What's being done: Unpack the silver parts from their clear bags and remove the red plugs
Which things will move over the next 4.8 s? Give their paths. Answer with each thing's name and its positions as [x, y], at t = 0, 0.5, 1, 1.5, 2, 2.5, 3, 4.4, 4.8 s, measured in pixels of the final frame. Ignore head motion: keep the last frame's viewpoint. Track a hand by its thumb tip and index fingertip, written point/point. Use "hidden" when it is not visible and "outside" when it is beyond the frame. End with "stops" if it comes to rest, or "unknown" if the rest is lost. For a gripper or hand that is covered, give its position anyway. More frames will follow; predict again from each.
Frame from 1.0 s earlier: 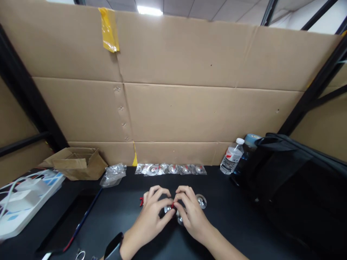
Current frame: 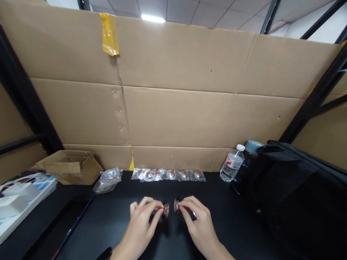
silver metal disc: [166, 209] [168, 212] [164, 216] [159, 213] [166, 211] [173, 212] [184, 201] [171, 225] [172, 212]
silver metal disc: [176, 206] [171, 212] [167, 216] [161, 213] [169, 210] [176, 210] [186, 201] [173, 222] [173, 210]
small clear plastic bag: [108, 179] [108, 179] [108, 179] [108, 179] [108, 179] [110, 178] [164, 195] [165, 214] [167, 214]
small red plug: [161, 208] [162, 210] [161, 209] [162, 207] [162, 205] [169, 206] [178, 196] hidden hidden
left hand: [162, 211]/[163, 214] [163, 212]/[164, 215] [162, 211]/[166, 212] [158, 209]/[161, 207] [162, 208]/[166, 205] [111, 184]/[111, 182] [163, 209]/[166, 208] [162, 246]/[174, 238] [161, 247]/[174, 238]
right hand: [181, 210]/[176, 212] [179, 214]/[174, 214] [172, 217]/[164, 207] [164, 218]/[161, 202] [164, 222]/[165, 197] [173, 216]/[171, 196] [182, 205]/[181, 187] [174, 227]/[174, 217] [172, 212]/[175, 203]

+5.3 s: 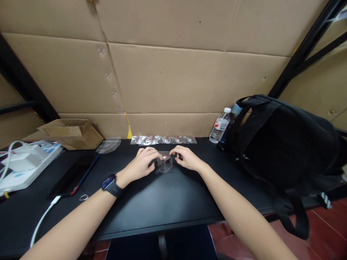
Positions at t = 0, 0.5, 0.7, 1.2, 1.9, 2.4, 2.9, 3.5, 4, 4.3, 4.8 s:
silver metal disc: [165, 158] [165, 154] [166, 158] [165, 158] [168, 155] [159, 139] [161, 143] stops
silver metal disc: [165, 158] [166, 154] [167, 158] [165, 158] [169, 155] [160, 139] [161, 143] stops
silver metal disc: [189, 161] [189, 161] [189, 161] [189, 161] [189, 161] [189, 161] [189, 161] [187, 159] [166, 156] [159, 158] [159, 156]
small clear plastic bag: [165, 162] [165, 154] [166, 158] [165, 158] [167, 156] [158, 139] [161, 143] stops
small red plug: hidden hidden hidden hidden hidden hidden hidden [146, 162] [156, 154] stops
left hand: [155, 163]/[162, 161] [158, 157]/[156, 156] [158, 158]/[157, 153] [161, 163]/[163, 159] [158, 158]/[161, 156] [143, 153]/[146, 153] [146, 159]/[146, 159] [145, 157]/[144, 161] [156, 158]/[154, 155] [158, 160]/[159, 159] [158, 157]/[158, 158]
right hand: [174, 159]/[169, 157] [172, 159]/[173, 158] [173, 158]/[172, 150] [168, 163]/[166, 159] [169, 160]/[168, 154] [163, 140]/[162, 137] [178, 159]/[174, 150] [188, 166]/[184, 156] [169, 166]/[164, 153] [161, 167]/[157, 153] [160, 166]/[158, 148]

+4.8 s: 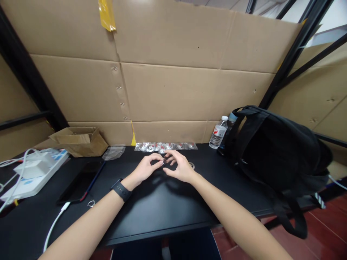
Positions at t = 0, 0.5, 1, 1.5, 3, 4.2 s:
silver metal disc: [164, 161] [164, 161] [163, 161] [164, 161] [160, 173] [160, 173]
silver metal disc: [191, 166] [191, 166] [191, 166] [191, 166] [189, 165] [165, 159]
small red plug: [163, 161] [163, 161] [162, 161] [162, 160] [160, 173] [160, 173]
left hand: [164, 163]/[164, 163] [163, 162]/[163, 163] [161, 162]/[163, 162] [161, 161]/[164, 161] [151, 167]/[152, 167] [164, 161]/[165, 161]
right hand: [166, 171]/[164, 154] [165, 170]/[164, 155] [164, 169]/[164, 157] [164, 169]/[165, 156] [191, 170]/[187, 161] [167, 168]/[167, 154]

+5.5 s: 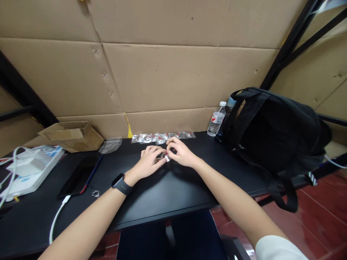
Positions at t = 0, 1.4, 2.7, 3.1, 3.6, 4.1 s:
silver metal disc: [158, 163] [158, 163] [158, 163] [158, 163] [160, 164] [164, 150]
silver metal disc: [167, 155] [176, 159] [176, 160] [177, 160] [176, 160] [167, 149]
small clear plastic bag: [111, 146] [112, 144] [125, 138] [161, 150] stops
small red plug: [158, 162] [158, 162] [158, 162] [158, 162] [160, 163] [161, 149]
small red plug: [166, 153] [178, 155] [178, 155] [178, 155] [177, 156] [170, 148]
left hand: [166, 158]/[167, 153] [111, 148]/[110, 151] [125, 141]/[128, 139] [150, 151]/[156, 152] [163, 164]/[163, 165] [162, 150]/[162, 149]
right hand: [168, 152]/[169, 154] [180, 159]/[175, 159] [181, 159]/[176, 160] [181, 159]/[177, 160] [180, 158]/[178, 161] [170, 150]/[170, 151]

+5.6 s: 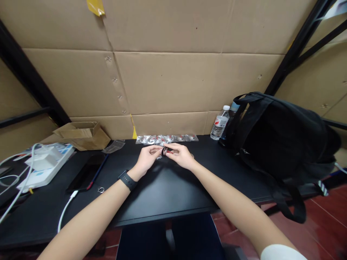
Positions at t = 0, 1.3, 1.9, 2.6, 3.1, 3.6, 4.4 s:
silver metal disc: [163, 152] [175, 150] [174, 157] [172, 154] [169, 154] stops
silver metal disc: [165, 152] [178, 150] [176, 156] [173, 153] [170, 153] stops
small red plug: [169, 150] [180, 150] [178, 157] hidden hidden hidden hidden
left hand: [165, 151]/[163, 149] [166, 166]/[170, 164] [168, 172]/[174, 164] [167, 175]/[174, 166] [161, 164]/[168, 157] [164, 157]/[163, 157] [165, 157]/[167, 156]
right hand: [167, 154]/[163, 144] [175, 157]/[175, 153] [178, 164]/[178, 159] [173, 156]/[175, 154] [174, 154]/[172, 152] [173, 157]/[173, 157] [177, 155]/[171, 156]

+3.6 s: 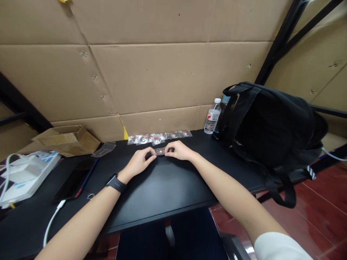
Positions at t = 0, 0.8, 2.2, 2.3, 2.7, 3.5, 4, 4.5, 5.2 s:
silver metal disc: [160, 152] [160, 154] [167, 135] [167, 135] [167, 136] [167, 136] hidden hidden hidden
silver metal disc: [160, 152] [161, 154] [167, 135] [168, 135] [167, 136] [167, 136] hidden hidden hidden
silver metal disc: hidden hidden [183, 153] [183, 153] [183, 153] [174, 154] [158, 149] [158, 151] [156, 152]
small clear plastic bag: [160, 152] [160, 154] [165, 135] stops
left hand: [156, 156]/[155, 156] [157, 156]/[160, 155] [134, 150]/[136, 152] [134, 152]/[137, 154] [141, 157]/[141, 159] [150, 150]/[151, 150] [154, 149]/[155, 150] [156, 153]/[157, 154] [155, 153]/[155, 154]
right hand: [166, 155]/[166, 155] [170, 153]/[164, 154] [171, 136]/[173, 137] [170, 136]/[172, 136] [172, 146]/[172, 142] [176, 161]/[169, 150] [158, 156]/[157, 143] [157, 160]/[155, 147] [159, 153]/[158, 154]

